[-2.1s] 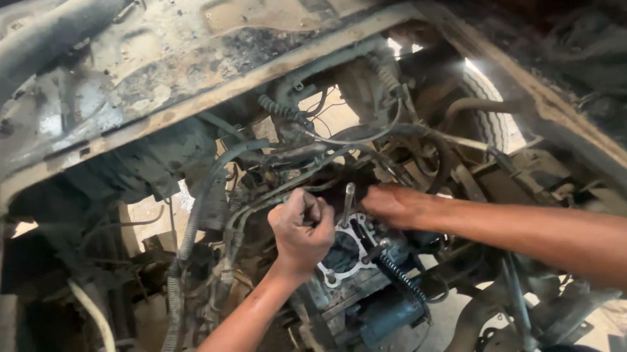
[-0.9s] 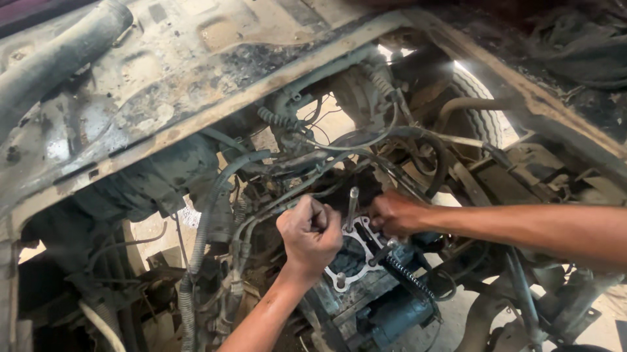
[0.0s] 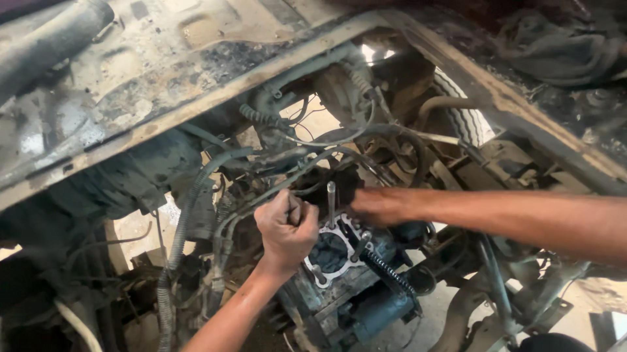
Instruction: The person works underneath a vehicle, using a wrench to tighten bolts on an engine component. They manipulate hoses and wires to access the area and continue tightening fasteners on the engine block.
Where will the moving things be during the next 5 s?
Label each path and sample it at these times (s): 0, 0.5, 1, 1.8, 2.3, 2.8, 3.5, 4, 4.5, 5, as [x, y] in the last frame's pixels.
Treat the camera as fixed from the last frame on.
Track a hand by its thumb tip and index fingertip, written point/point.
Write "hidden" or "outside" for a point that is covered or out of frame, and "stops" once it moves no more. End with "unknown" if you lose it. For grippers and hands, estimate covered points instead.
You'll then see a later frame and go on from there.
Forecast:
small metal wrench: [353, 214] [352, 212] [348, 211] [348, 208] [354, 209] [361, 217] [356, 219] [361, 219] [366, 219] [361, 217]
right hand: [362, 212]/[365, 215] [364, 217]/[356, 212] [359, 217]/[354, 211] [361, 222]/[366, 218] [369, 220]/[364, 223] [370, 235]/[365, 233] [375, 229]/[356, 220] [381, 208]/[371, 206] [376, 225]/[375, 222] [368, 232]/[372, 227]

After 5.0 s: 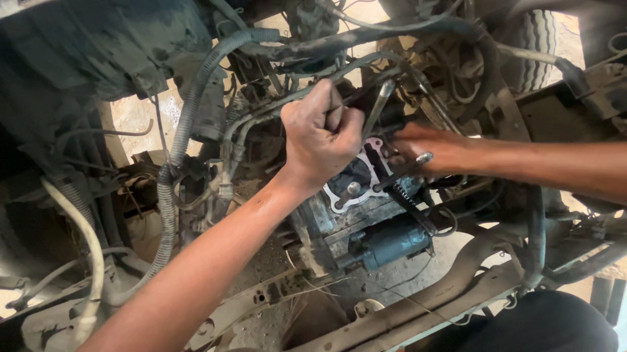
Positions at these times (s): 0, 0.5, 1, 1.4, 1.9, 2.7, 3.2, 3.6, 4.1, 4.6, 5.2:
small metal wrench: [392, 147] [391, 149] [389, 148] [390, 150] [392, 153] [392, 154] [394, 159] [451, 220] [397, 162] [396, 147] [401, 163]
right hand: [398, 165]/[402, 160] [407, 155]/[395, 147] [419, 161]/[393, 146] [423, 162]/[393, 149] [428, 169]/[392, 152] [417, 162]/[393, 150] [408, 158]/[399, 154] [415, 178]/[404, 176] [418, 181]/[394, 160] [414, 161]/[401, 155] [407, 165]/[394, 159]

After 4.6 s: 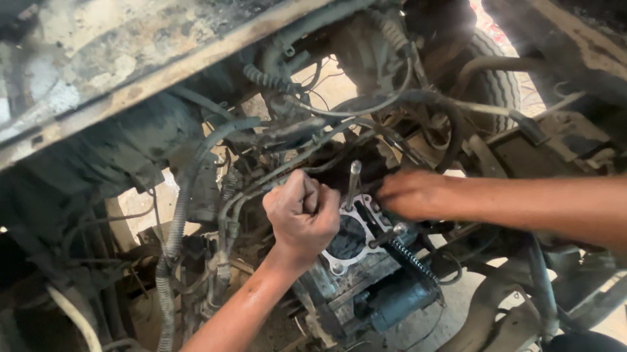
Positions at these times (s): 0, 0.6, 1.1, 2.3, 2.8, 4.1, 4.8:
small metal wrench: [379, 198] [389, 209] [382, 207] [384, 213] [383, 216] [375, 209] [374, 197]
right hand: [398, 210]/[384, 206] [395, 211]/[382, 206] [391, 210]/[385, 206] [397, 219]/[387, 211] [404, 231]/[395, 225] [397, 224]/[381, 219] [385, 204]/[378, 198]

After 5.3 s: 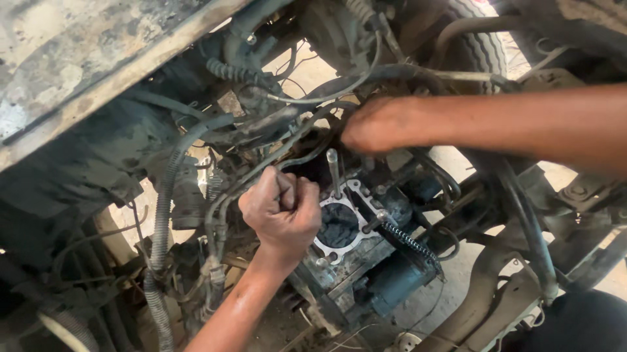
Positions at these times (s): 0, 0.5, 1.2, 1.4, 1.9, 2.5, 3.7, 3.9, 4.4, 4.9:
small metal wrench: [345, 149] [346, 164] [355, 172] [350, 171] [349, 171] [348, 176] [339, 162] [337, 166] [341, 175] [347, 172]
right hand: [361, 148]/[366, 144] [362, 163]/[367, 161] [381, 176]/[387, 174] [379, 175]/[382, 173] [364, 171]/[367, 172] [375, 176]/[372, 172] [346, 159]/[348, 160] [345, 164]/[350, 163] [350, 173]/[341, 171] [351, 167]/[360, 167]

